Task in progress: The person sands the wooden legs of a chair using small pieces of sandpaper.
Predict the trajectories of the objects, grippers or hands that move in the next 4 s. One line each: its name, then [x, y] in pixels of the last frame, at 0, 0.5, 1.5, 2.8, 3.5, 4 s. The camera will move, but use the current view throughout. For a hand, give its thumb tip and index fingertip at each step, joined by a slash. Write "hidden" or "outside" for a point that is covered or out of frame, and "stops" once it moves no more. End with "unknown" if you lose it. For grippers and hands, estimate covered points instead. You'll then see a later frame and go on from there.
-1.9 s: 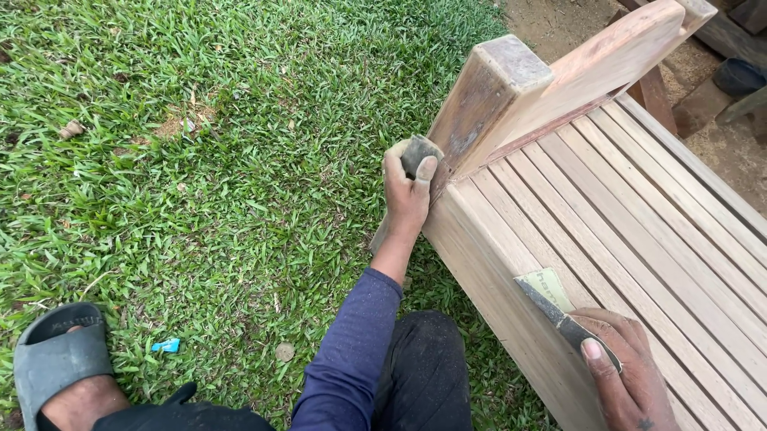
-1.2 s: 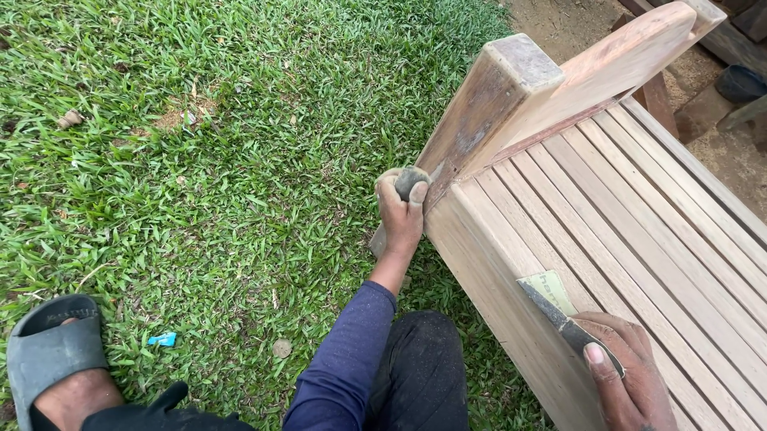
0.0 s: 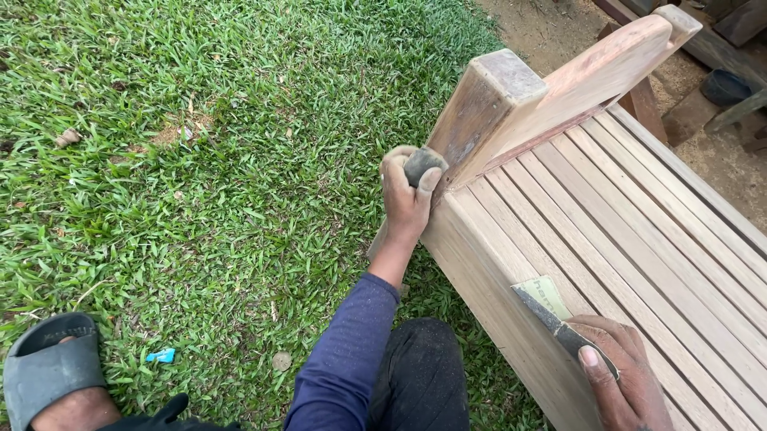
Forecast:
small folded gray sandpaper: [423, 165] [415, 172] [406, 193] [402, 164] [395, 204] [396, 207]
left hand: [439, 171]/[416, 164] [430, 175]/[409, 168] [421, 190]/[404, 185] [414, 166]/[398, 163] [409, 200]/[395, 196] [409, 203]/[395, 200]
right hand: [590, 341]/[565, 330] [588, 339]/[565, 329] [586, 340]/[564, 328] [575, 338]/[553, 323] stops

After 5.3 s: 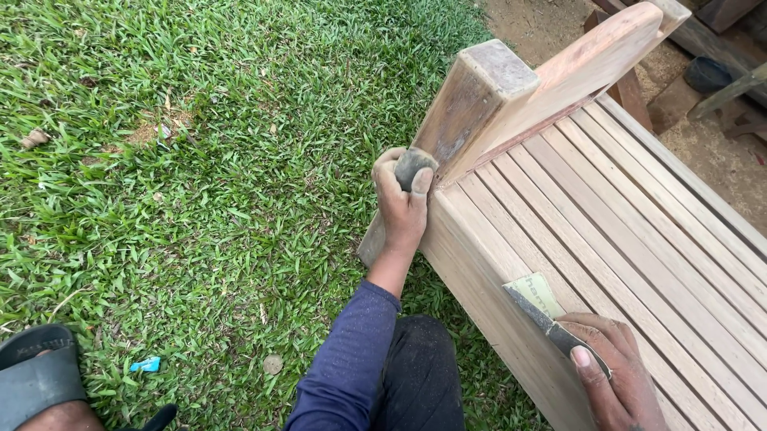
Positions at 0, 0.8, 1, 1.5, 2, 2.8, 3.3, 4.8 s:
small folded gray sandpaper: [413, 166] [410, 170] [414, 173] [415, 174] [411, 165] [391, 193] [394, 199] [408, 169]
left hand: [429, 171]/[406, 165] [419, 175]/[400, 169] [428, 176]/[406, 171] [426, 177]/[408, 170] [423, 168]/[402, 157] [401, 189]/[385, 182] [407, 194]/[390, 188] [420, 176]/[397, 171]

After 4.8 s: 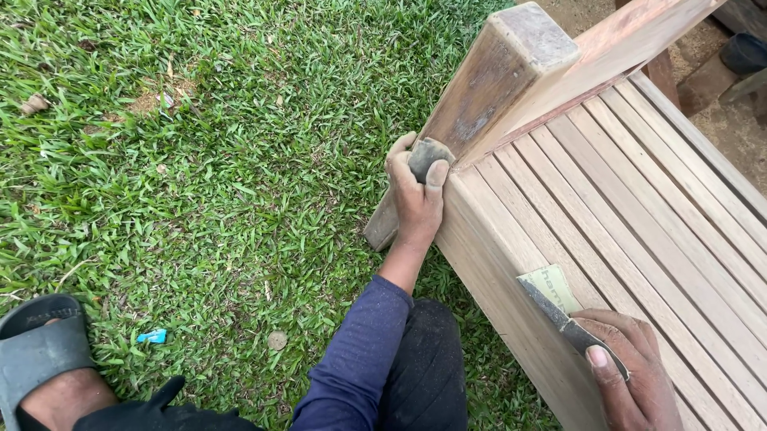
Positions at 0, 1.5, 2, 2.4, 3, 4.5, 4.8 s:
small folded gray sandpaper: [429, 158] [426, 168] [423, 170] [446, 137] [446, 135] [408, 168] [415, 139]
left hand: [442, 166]/[416, 159] [440, 174]/[418, 165] [436, 174]/[415, 165] [458, 150]/[428, 140] [458, 143]/[432, 128] [425, 169]/[406, 162] [427, 148]/[405, 138]

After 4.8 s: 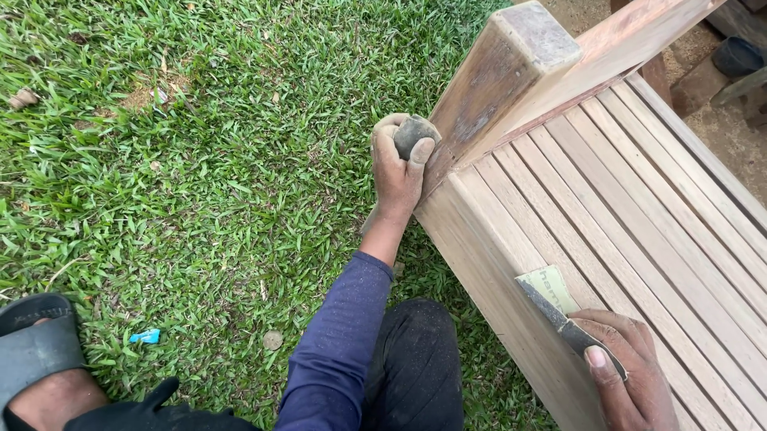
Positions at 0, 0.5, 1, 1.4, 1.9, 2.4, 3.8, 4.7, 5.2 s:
small folded gray sandpaper: [416, 135] [423, 137] [427, 148] [422, 149] [425, 137] [431, 141] [462, 104] [391, 179] [358, 199]
left hand: [429, 145]/[406, 134] [438, 148]/[413, 137] [441, 158]/[418, 143] [435, 157]/[415, 140] [438, 147]/[415, 132] [442, 149]/[420, 131] [473, 118]/[446, 97] [399, 175]/[395, 176] [356, 192]/[374, 190]

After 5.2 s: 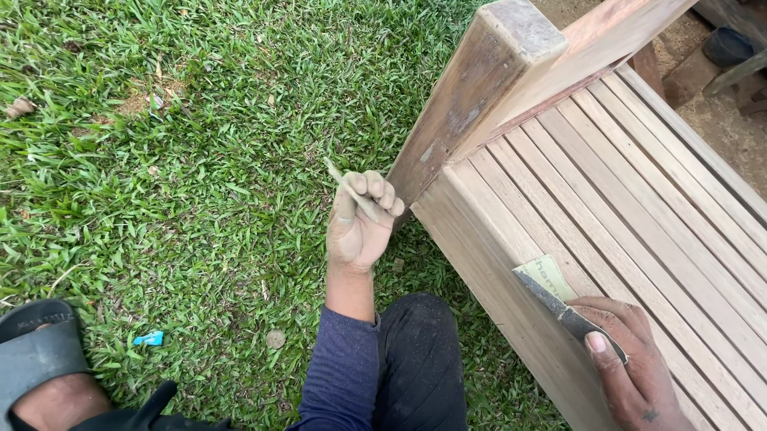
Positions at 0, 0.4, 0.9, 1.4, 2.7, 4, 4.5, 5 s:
small folded gray sandpaper: [355, 194] [364, 188] [419, 185] [345, 229] [395, 200] [344, 292] [370, 239] [422, 130]
large sandpaper with pale green backing: [558, 299] [558, 297] [559, 300] [555, 302] [557, 304] [624, 327] [582, 285] [609, 280]
left hand: [352, 187]/[370, 184] [371, 191]/[380, 202] [404, 196]/[405, 205] [370, 221]/[369, 223] [402, 189]/[400, 187] [345, 282]/[344, 267] [367, 231]/[356, 212] [415, 115]/[417, 115]
right hand: [593, 331]/[569, 313] [592, 333]/[569, 313] [592, 332]/[569, 312] [588, 332]/[567, 311] [593, 336]/[572, 314] [674, 352]/[625, 332] [632, 306]/[586, 300] unknown

